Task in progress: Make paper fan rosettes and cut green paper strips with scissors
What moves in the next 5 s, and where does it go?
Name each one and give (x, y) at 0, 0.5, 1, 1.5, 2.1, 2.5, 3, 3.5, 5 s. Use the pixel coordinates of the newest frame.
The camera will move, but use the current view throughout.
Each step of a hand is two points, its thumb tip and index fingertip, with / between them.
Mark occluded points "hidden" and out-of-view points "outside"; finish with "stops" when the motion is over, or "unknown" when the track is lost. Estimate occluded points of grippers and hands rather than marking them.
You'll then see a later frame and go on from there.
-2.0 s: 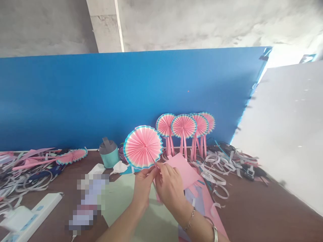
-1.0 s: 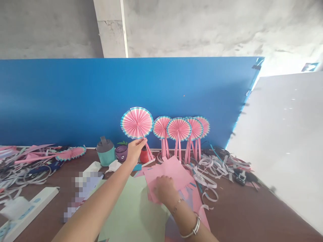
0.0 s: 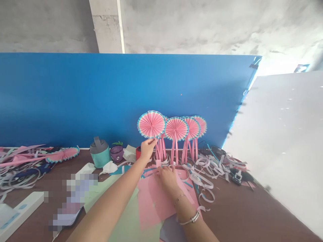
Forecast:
pink paper fan rosette with blue rim: (152, 126) (157, 128) (161, 128) (163, 128) (163, 129) (164, 130) (164, 130) (167, 130) (167, 130)
pink paper sheet: (159, 198) (158, 205) (158, 205) (158, 205) (158, 205) (158, 205) (158, 205) (158, 205) (154, 178)
left hand: (157, 140)/(158, 141) (162, 142)/(162, 143) (163, 142)/(163, 144) (164, 142)/(164, 144) (164, 143)/(165, 144) (164, 143)/(165, 146) (165, 143)/(164, 147) (167, 147)/(166, 147) (139, 175)/(141, 173)
right hand: (157, 173)/(158, 172) (160, 169)/(162, 171) (161, 169)/(162, 176) (161, 169)/(161, 174) (158, 171)/(160, 164) (159, 171)/(159, 164) (160, 170)/(159, 166) (161, 171)/(159, 166) (176, 172)/(177, 166)

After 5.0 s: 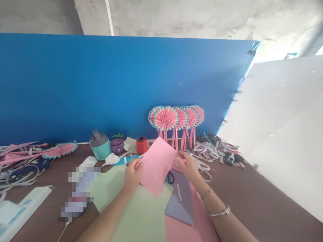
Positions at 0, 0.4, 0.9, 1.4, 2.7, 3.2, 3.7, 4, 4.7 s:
pink paper sheet: (156, 165) (138, 151) (144, 190) (149, 206) (153, 201) stops
thin white tape roll: (183, 162) (183, 162) (183, 162) hidden (181, 160) (181, 152) (174, 161) (185, 151) (184, 154)
left hand: (141, 164)/(144, 162) (126, 153)/(126, 153) (139, 174)/(140, 172) (141, 179)/(147, 175) (157, 202)/(162, 189) (157, 195)/(162, 191) (159, 164)/(160, 147) (155, 144)/(155, 152) (173, 155)/(173, 160)
right hand: (177, 159)/(177, 153) (165, 179)/(160, 176) (176, 165)/(173, 165) (175, 165)/(170, 165) (182, 165)/(181, 169) (187, 155)/(186, 154) (183, 164)/(181, 163) (192, 155)/(192, 153) (193, 156)/(193, 154)

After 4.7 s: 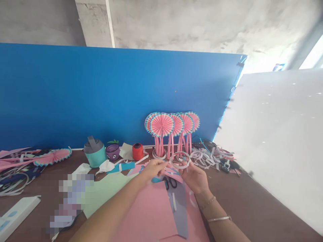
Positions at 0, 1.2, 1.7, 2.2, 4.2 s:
thin white tape roll: (180, 160) (179, 165) (179, 166) (178, 166) (183, 170)
left hand: (168, 162)/(169, 167) (122, 153)/(123, 154) (147, 161)/(150, 160) unknown
right hand: (189, 162)/(188, 161) (185, 163)/(184, 164) (185, 162)/(185, 165) (184, 163)/(184, 166) (191, 165)/(189, 169)

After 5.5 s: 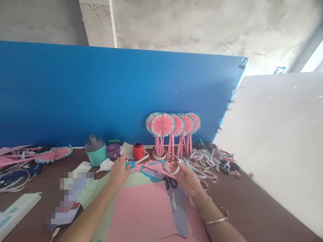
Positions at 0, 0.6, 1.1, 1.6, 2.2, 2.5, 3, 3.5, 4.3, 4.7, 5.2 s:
thin white tape roll: (172, 165) (148, 173) (144, 174) (145, 175) (143, 180) (150, 177) (157, 173) (163, 170) stops
white tape strip: hidden hidden hidden hidden hidden (142, 179) (143, 169) (143, 178) (143, 180) (141, 177) (140, 176)
left hand: (130, 162)/(130, 162) (146, 184)/(150, 174) (144, 182)/(149, 178) (145, 184)/(149, 186) (140, 180)/(143, 184) (134, 173)/(133, 173) (124, 164)/(119, 162) (123, 176)/(123, 172) (121, 180)/(121, 183) (118, 177)/(119, 175) (116, 175)/(117, 176)
right hand: (180, 163)/(177, 161) (153, 171)/(153, 173) (146, 187)/(143, 173) (147, 186)/(143, 179) (148, 191)/(144, 191) (148, 186)/(151, 193) (165, 171)/(165, 179) (166, 177)/(166, 184) (173, 180)/(167, 180) (168, 174)/(170, 182) (166, 174)/(170, 183)

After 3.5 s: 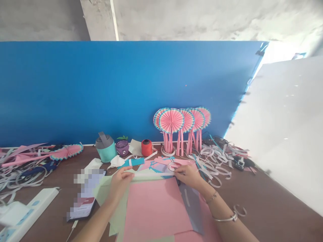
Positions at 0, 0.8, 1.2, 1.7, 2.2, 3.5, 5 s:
thin white tape roll: (174, 167) (177, 166) (176, 165) (176, 165) (178, 165) hidden (192, 165)
left hand: (134, 173)/(133, 168) (132, 176)/(132, 179) (129, 174)/(129, 172) (127, 172)/(128, 172) (125, 171)/(126, 170) (126, 171)/(123, 166) (138, 167)/(136, 156)
right hand: (176, 173)/(176, 180) (184, 177)/(177, 177) (178, 170)/(181, 178) (177, 170)/(180, 179) (176, 169)/(182, 178) (177, 169)/(183, 177) unknown

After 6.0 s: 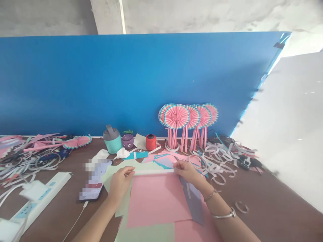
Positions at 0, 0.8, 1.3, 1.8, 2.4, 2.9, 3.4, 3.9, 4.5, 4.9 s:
left hand: (132, 171)/(135, 169) (131, 178)/(135, 174) stops
right hand: (176, 171)/(173, 169) (180, 175)/(174, 169) (180, 175)/(174, 170) (179, 175)/(173, 170) (179, 175)/(173, 170) (180, 175)/(173, 169) (180, 178)/(173, 169) (181, 178)/(174, 167) (182, 177)/(176, 167) (178, 173)/(175, 168)

